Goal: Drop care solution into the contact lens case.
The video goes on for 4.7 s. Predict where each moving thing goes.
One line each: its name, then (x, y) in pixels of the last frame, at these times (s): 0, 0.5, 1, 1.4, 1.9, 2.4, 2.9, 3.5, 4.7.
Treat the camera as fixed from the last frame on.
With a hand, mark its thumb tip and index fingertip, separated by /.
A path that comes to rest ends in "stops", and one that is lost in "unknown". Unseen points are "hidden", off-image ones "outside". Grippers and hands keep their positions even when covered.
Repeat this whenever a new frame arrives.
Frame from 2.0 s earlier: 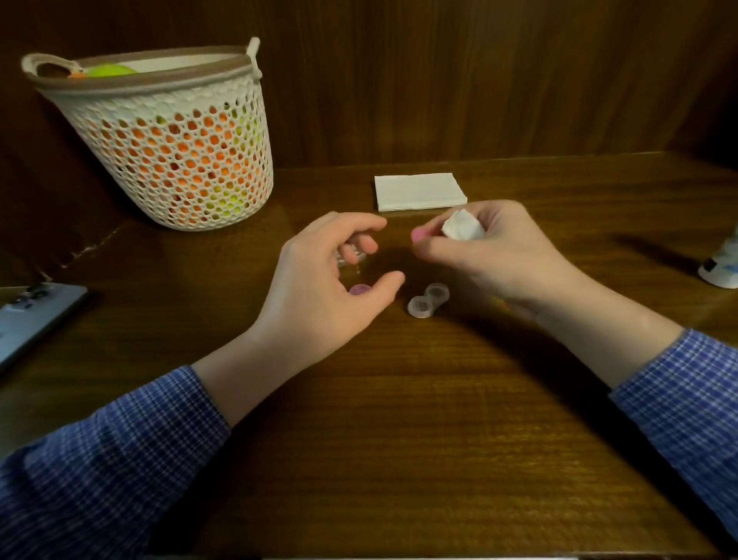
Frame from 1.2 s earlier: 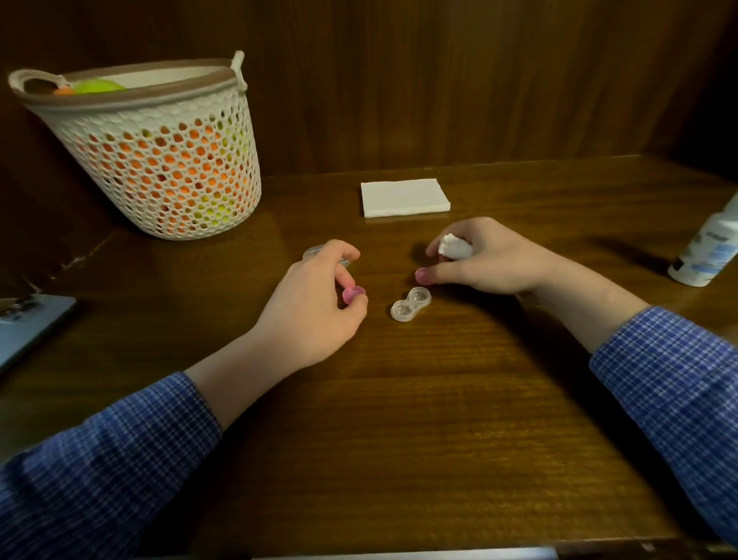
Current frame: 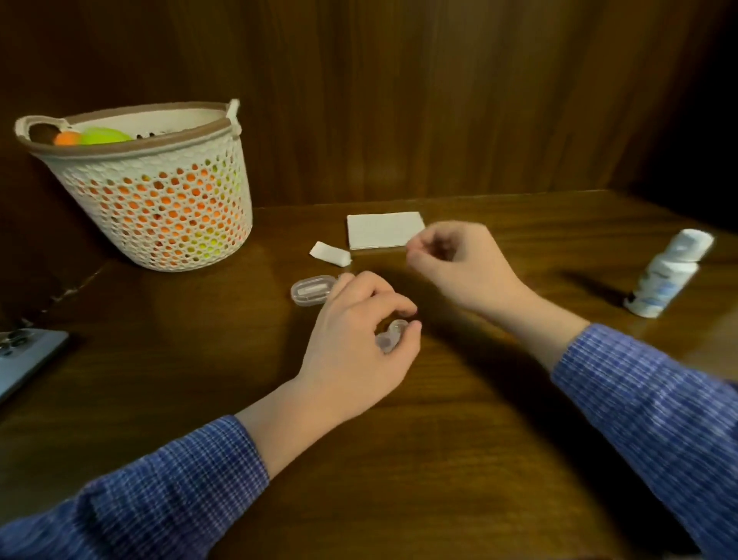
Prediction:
clear two-well contact lens case: (391, 336) (391, 336) (391, 336) (391, 336) (391, 336) (391, 336) (391, 336) (391, 336) (406, 361)
white care solution bottle: (666, 277) (666, 277) (527, 270) (403, 304) (410, 333) (411, 330) (431, 290) (443, 252) (438, 295)
left hand: (417, 319)/(417, 305) (580, 354)/(591, 309) (486, 291)/(488, 256) (368, 270)/(382, 248) (375, 287)/(398, 290) (368, 287)/(400, 295) (358, 270)/(389, 272) (395, 333)/(391, 293) (406, 371)/(410, 319)
right hand: (407, 251)/(402, 254) (661, 290)/(709, 268) (505, 265)/(513, 256) (378, 302)/(377, 305) (373, 358)/(382, 342) (381, 356)/(386, 340) (419, 285)/(403, 275) (458, 240)/(432, 251) (419, 281)/(420, 301)

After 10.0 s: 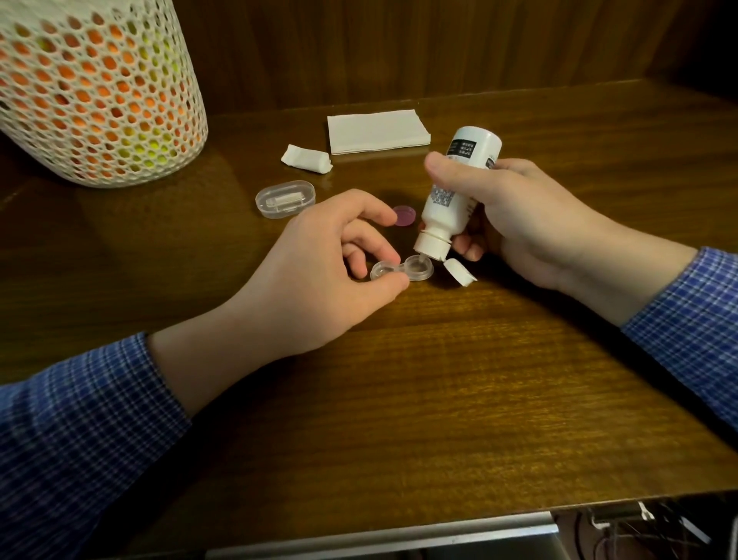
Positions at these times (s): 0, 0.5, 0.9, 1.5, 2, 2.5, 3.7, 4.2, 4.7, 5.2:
white care solution bottle: (458, 189) (461, 187) (457, 188) (457, 189) (457, 190) (460, 185) (458, 187) (456, 189) (468, 178) (480, 176)
left hand: (411, 277)/(402, 218) (410, 272)/(402, 216) (411, 280)/(403, 219) (412, 275)/(401, 217) (409, 278)/(401, 218) (411, 280)/(403, 219) (409, 282)/(402, 221) (409, 281)/(404, 223) (413, 288)/(407, 220) (412, 305)/(397, 222)
right hand: (422, 161)/(428, 188) (425, 155)/(431, 189) (422, 157)/(433, 189) (420, 157)/(431, 191) (420, 159)/(431, 189) (423, 152)/(433, 188) (422, 154)/(432, 191) (419, 158)/(430, 193) (437, 139)/(443, 180) (450, 138)/(455, 178)

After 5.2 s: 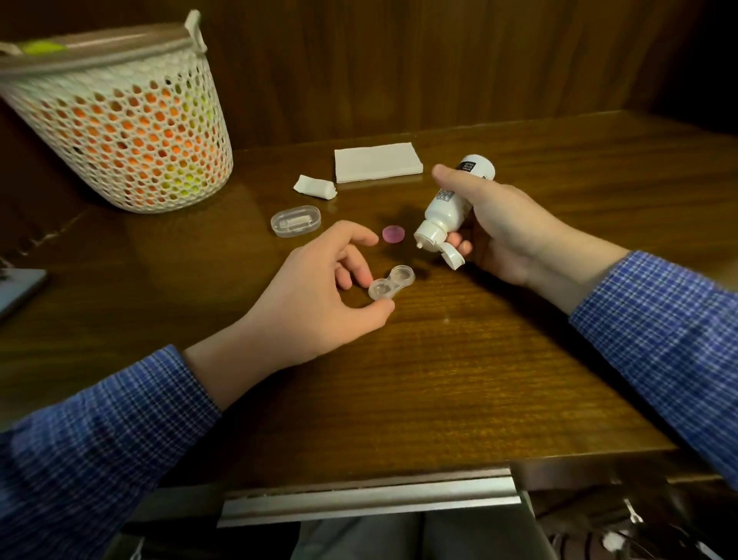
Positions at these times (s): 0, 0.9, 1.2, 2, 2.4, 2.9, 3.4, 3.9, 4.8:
clear two-well contact lens case: (391, 283) (413, 277) stops
left hand: (395, 307)/(384, 238) (409, 298)/(404, 204) (409, 288)/(404, 199) (411, 283)/(409, 214) (411, 283)/(408, 216) (411, 285)/(408, 220) stops
right hand: (426, 171)/(435, 203) (437, 171)/(444, 200) (432, 176)/(439, 205) (421, 185)/(430, 210) stops

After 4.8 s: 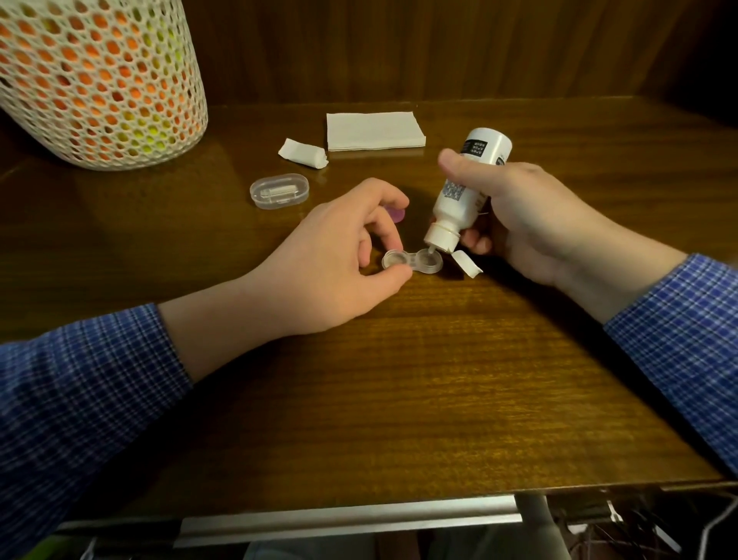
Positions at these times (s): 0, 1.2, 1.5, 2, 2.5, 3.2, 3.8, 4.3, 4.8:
white care solution bottle: (467, 187) (478, 180) (469, 187) (468, 186) (471, 185) (470, 187) (480, 179) (458, 159) (464, 141)
left hand: (412, 268)/(412, 202) (411, 265)/(413, 205) (412, 266)/(412, 207) (413, 267)/(412, 207) (411, 266)/(411, 207) (410, 266)/(410, 208) (411, 268)/(413, 208) (459, 221)/(391, 112) (410, 73)/(367, 76)
right hand: (432, 156)/(442, 184) (450, 143)/(454, 178) (434, 155)/(442, 186) (434, 154)/(444, 184) (439, 147)/(447, 185) (436, 153)/(445, 185) (462, 125)/(454, 178) (470, 121)/(435, 146) (477, 116)/(453, 135)

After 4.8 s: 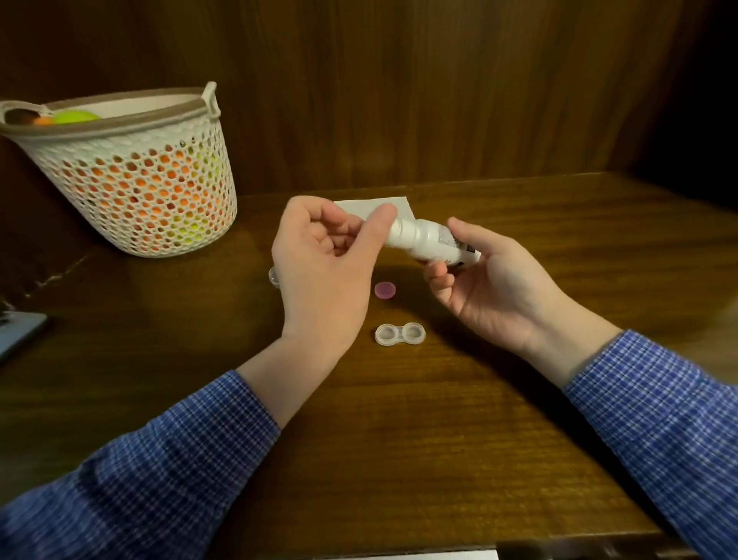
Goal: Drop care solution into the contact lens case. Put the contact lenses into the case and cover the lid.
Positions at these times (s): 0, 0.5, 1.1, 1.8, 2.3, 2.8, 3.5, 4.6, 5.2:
pink lens case lid: (385, 290) (385, 290) (385, 290) (385, 290) (385, 290) (389, 289) (427, 277) (406, 334) (406, 335)
white care solution bottle: (432, 241) (419, 259) (573, 203) (666, 255) stops
left hand: (382, 208)/(352, 209) (407, 244)/(393, 204) (596, 209)/(614, 147) (598, 173)/(634, 114) (352, 314)/(368, 287) (374, 338)/(381, 307) (395, 347)/(392, 286) (392, 345)/(392, 294) (391, 346)/(391, 295)
right hand: (441, 222)/(426, 235) (410, 264)/(404, 256) (546, 215)/(573, 186) (672, 260)/outside (416, 283)/(414, 257) (384, 293)/(360, 263) (429, 287)/(428, 270) (408, 347)/(402, 333) (409, 344)/(400, 330)

